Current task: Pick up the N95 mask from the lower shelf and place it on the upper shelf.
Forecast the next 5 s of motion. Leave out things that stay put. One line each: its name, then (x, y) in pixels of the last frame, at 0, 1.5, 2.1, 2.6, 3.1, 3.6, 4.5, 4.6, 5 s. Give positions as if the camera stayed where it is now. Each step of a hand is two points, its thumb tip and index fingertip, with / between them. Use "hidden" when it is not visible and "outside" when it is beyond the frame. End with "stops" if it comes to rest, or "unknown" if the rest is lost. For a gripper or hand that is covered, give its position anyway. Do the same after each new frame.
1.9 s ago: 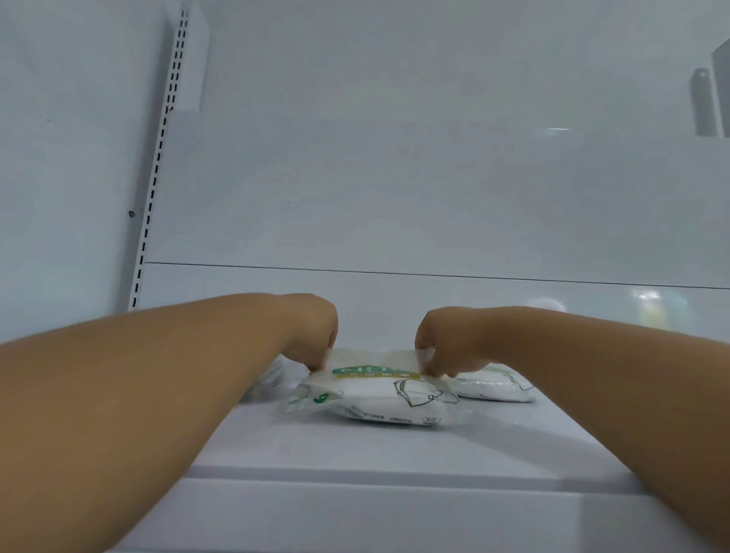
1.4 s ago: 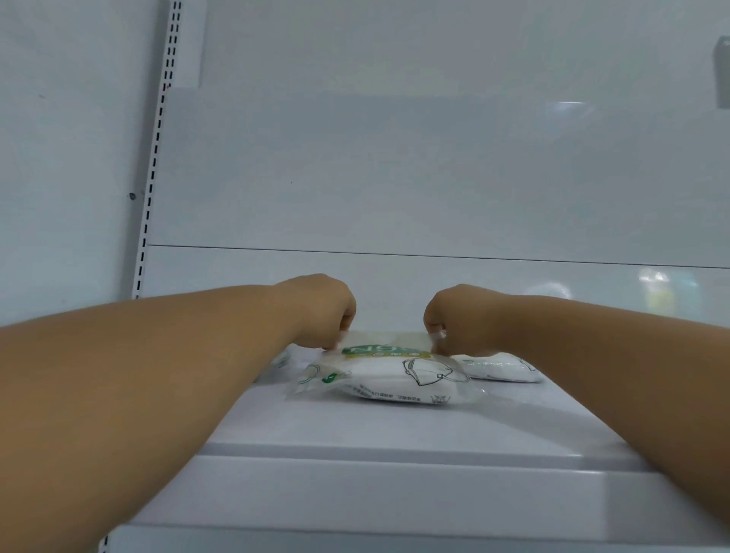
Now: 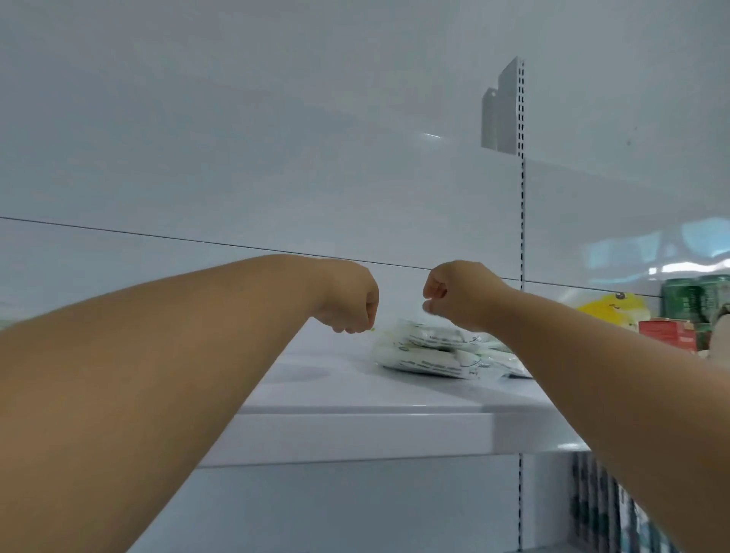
N95 mask pack: (439, 336) (244, 259) (219, 246) (216, 258) (209, 259) (217, 269) (152, 336) (165, 342) (183, 349)
left hand: (361, 318)/(366, 328) (187, 204)/(214, 230) (186, 200)/(192, 230) (166, 206)/(186, 239) (132, 201)/(158, 222) (132, 197)/(158, 224) (89, 295)/(83, 293) (98, 306)/(91, 302) (123, 321)/(113, 308)
right hand: (422, 305)/(425, 296) (327, 200)/(315, 237) (307, 212)/(307, 254) (296, 226)/(297, 267) (294, 225)/(302, 262) (312, 229)/(296, 248) (234, 315)/(230, 312) (239, 322)/(237, 320) (245, 322)/(248, 329)

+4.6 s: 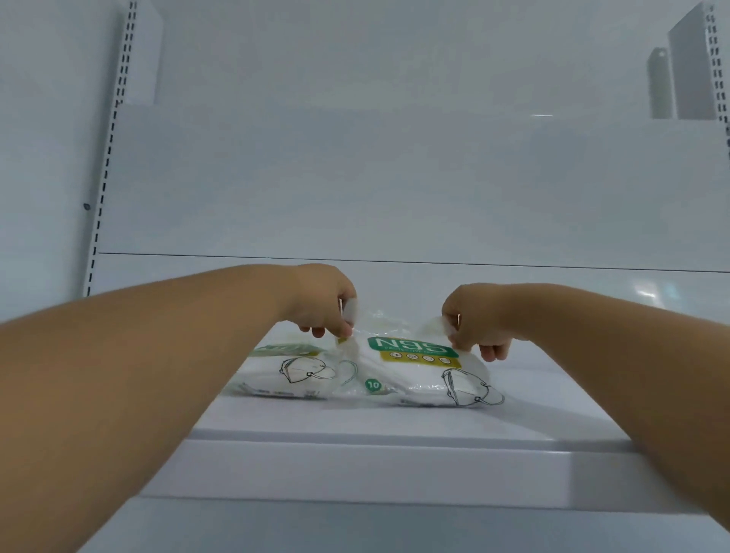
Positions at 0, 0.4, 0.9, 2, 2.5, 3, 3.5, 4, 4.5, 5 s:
N95 mask pack: hidden hidden hidden (688, 348) (671, 352) (639, 260) (578, 246) (445, 304) (408, 299) (381, 263)
left hand: (347, 331)/(344, 328) (354, 342)/(345, 331) (381, 351)/(380, 353) (641, 332)/(631, 338) (663, 328)/(632, 341) (618, 248)/(550, 221) (537, 238)/(468, 214) (350, 214)/(366, 260) (308, 217)/(330, 258) (272, 185)/(304, 229)
right hand: (463, 341)/(462, 339) (458, 339)/(460, 346) (413, 350)/(412, 357) (681, 330)/(676, 311) (693, 329)/(698, 338) (684, 279)/(665, 279) (613, 232)/(612, 233) (536, 204)/(518, 246) (499, 192)/(518, 255) (465, 206)/(464, 264)

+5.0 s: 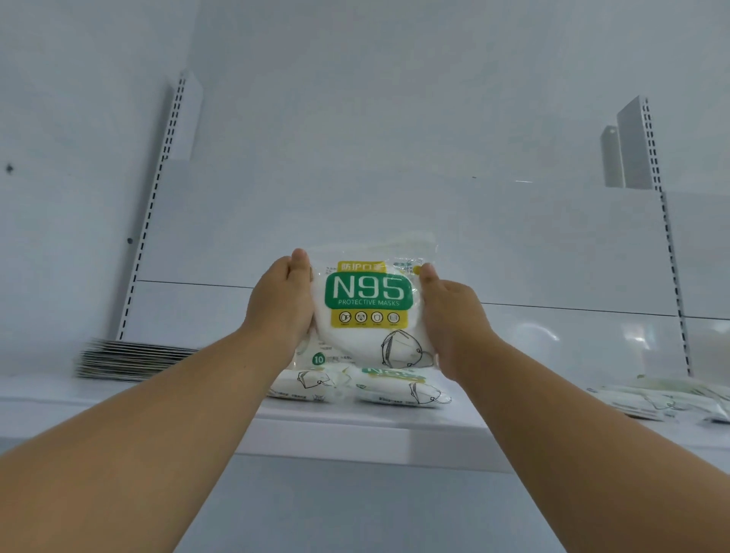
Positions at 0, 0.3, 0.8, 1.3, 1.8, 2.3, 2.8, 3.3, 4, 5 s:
N95 mask pack: (368, 303) (359, 290) (349, 296) (364, 284) (323, 294) (313, 318) (313, 355) (313, 361) hidden hidden
N95 mask pack: (633, 402) (633, 402) (633, 402) (633, 402) (633, 402) (633, 402) (633, 402) (633, 402) (633, 402) (609, 390)
left hand: (296, 247)/(316, 276) (279, 264)/(303, 296) (268, 253)/(293, 294) (313, 256)/(312, 289) (289, 257)/(289, 258) (293, 296)/(285, 303) (296, 337)/(281, 323) (301, 346)/(308, 352) (444, 325)/(457, 334) (571, 369)/(549, 350)
right hand: (429, 264)/(426, 305) (427, 246)/(434, 289) (413, 268)/(411, 309) (437, 266)/(442, 307) (359, 255)/(362, 267) (323, 306)/(344, 293) (324, 339)/(341, 336) (318, 344)/(321, 354) (464, 320)/(465, 324) (597, 376)/(590, 382)

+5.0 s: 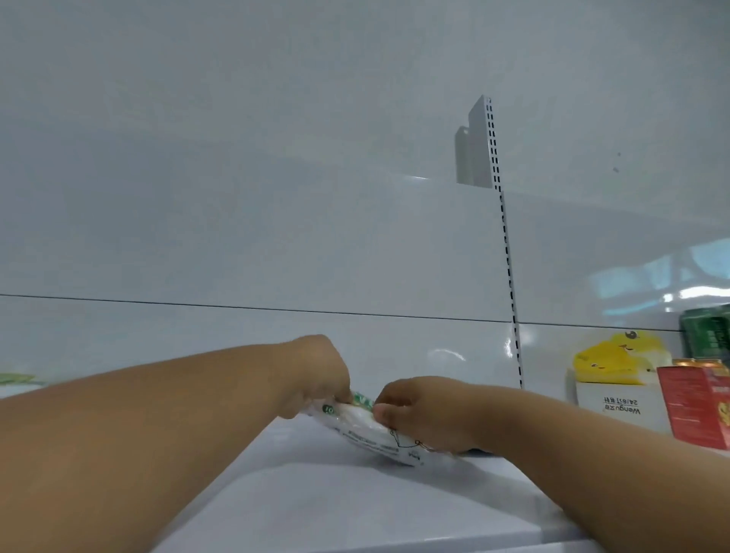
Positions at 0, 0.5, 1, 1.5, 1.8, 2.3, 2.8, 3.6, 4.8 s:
N95 mask pack: (371, 429) (278, 310) (65, 278) (14, 306) outside outside outside outside outside
left hand: (350, 397)/(339, 370) (235, 281)/(215, 246) outside outside outside outside outside outside (64, 350)/(74, 346)
right hand: (371, 407)/(375, 413) (312, 314)/(308, 316) (154, 220)/(138, 262) (92, 244)/(81, 271) (99, 244)/(102, 302) (52, 259)/(54, 320) (43, 297)/(26, 331) (60, 263)/(55, 304) (123, 351)/(126, 356)

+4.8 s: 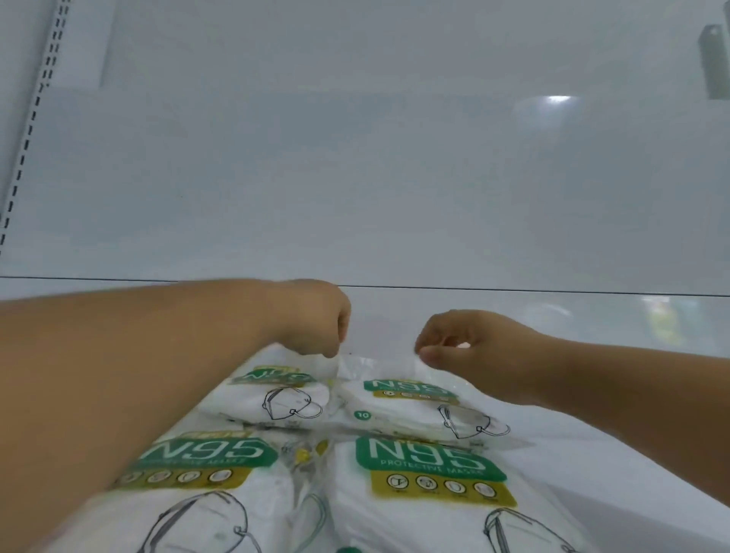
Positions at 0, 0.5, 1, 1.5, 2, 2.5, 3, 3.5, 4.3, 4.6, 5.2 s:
N95 mask pack: (411, 402) (374, 409) hidden hidden hidden hidden hidden hidden hidden hidden hidden
N95 mask pack: hidden hidden hidden outside outside outside outside outside hidden hidden (47, 446)
left hand: (334, 345)/(340, 340) (327, 382)/(325, 379) (481, 384)/(493, 393) outside outside outside/(710, 308) (681, 192)/(668, 262) (482, 222)/(520, 289) outside/(1, 190) outside (114, 288)/(119, 336)
right hand: (418, 349)/(416, 354) (380, 380)/(377, 388) (581, 366)/(567, 365) outside outside outside outside outside (501, 250)/(461, 412) (323, 208)/(292, 335) (284, 291)/(277, 352)

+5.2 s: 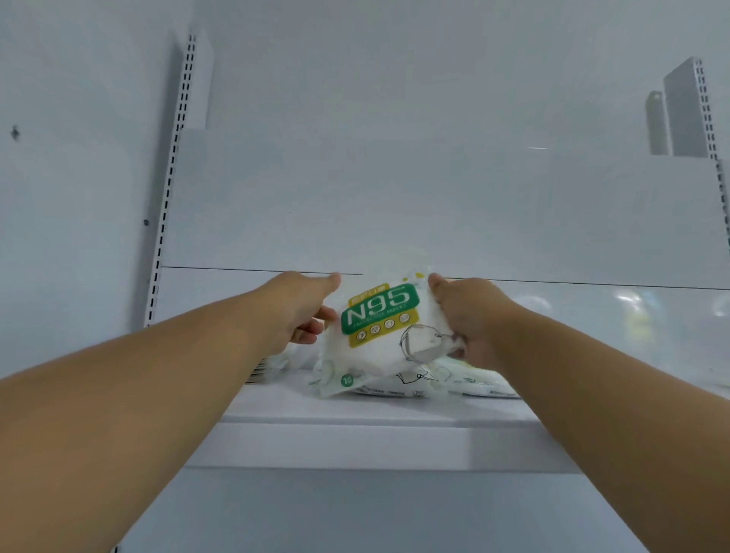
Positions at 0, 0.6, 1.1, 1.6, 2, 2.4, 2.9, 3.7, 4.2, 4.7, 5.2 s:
N95 mask pack: (380, 326) (366, 352) (372, 352) hidden hidden hidden hidden (453, 348) hidden hidden hidden
N95 mask pack: outside outside outside outside outside outside outside (653, 289) (547, 288) (542, 304) (524, 293)
left hand: (337, 274)/(328, 299) (366, 325)/(365, 332) (375, 332)/(372, 341) (522, 328)/(524, 335) outside outside outside/(683, 282) (549, 242)/(563, 259) (430, 253)/(453, 277) (434, 241)/(450, 279) (448, 226)/(438, 252)
right hand: (426, 276)/(422, 304) (365, 332)/(381, 342) (380, 336)/(389, 344) (551, 316)/(544, 324) outside outside outside (662, 267)/(642, 285) (595, 260)/(581, 281) (592, 243)/(573, 272) (562, 241)/(568, 276)

